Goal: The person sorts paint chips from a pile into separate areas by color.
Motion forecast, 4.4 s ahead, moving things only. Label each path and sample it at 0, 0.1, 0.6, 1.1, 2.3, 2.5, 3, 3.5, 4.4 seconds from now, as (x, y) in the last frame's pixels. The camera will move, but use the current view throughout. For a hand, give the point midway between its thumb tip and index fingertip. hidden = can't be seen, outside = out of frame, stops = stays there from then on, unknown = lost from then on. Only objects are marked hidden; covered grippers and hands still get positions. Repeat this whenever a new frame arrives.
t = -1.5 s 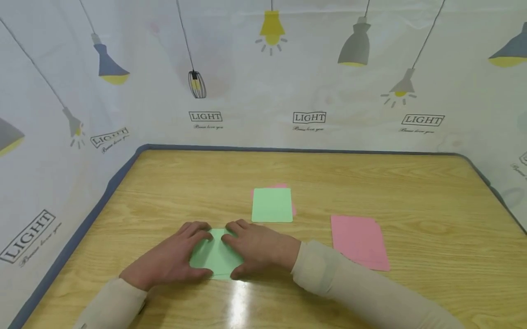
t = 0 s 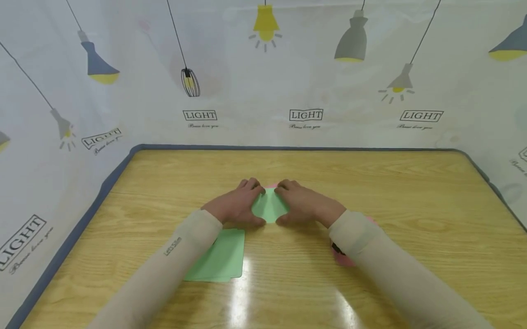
green square paint chip: (270, 206) (270, 206) (270, 205) (272, 205) (223, 234) (214, 244) (208, 254) (210, 256) (219, 256)
left hand: (266, 205) (266, 205) (266, 204) (268, 206) (224, 236) (216, 243) (210, 254) (212, 255) (243, 222)
right hand: (276, 202) (275, 202) (275, 202) (277, 203) (236, 233) (227, 243) (220, 253) (222, 256) (257, 215)

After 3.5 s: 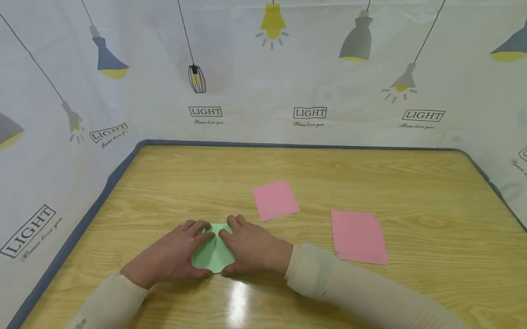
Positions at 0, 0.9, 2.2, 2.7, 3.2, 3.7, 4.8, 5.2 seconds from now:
green square paint chip: (215, 249) (227, 248) stops
pink square paint chip: (276, 200) (276, 200) (276, 201) (277, 202) (278, 203) (279, 204) (288, 201) (306, 203)
left hand: (217, 249) (248, 217) (269, 201) (272, 200) (273, 203) (276, 206) (283, 204) (299, 205)
right hand: (226, 250) (261, 210) (282, 200) (280, 197) (280, 199) (280, 200) (290, 200) (309, 201)

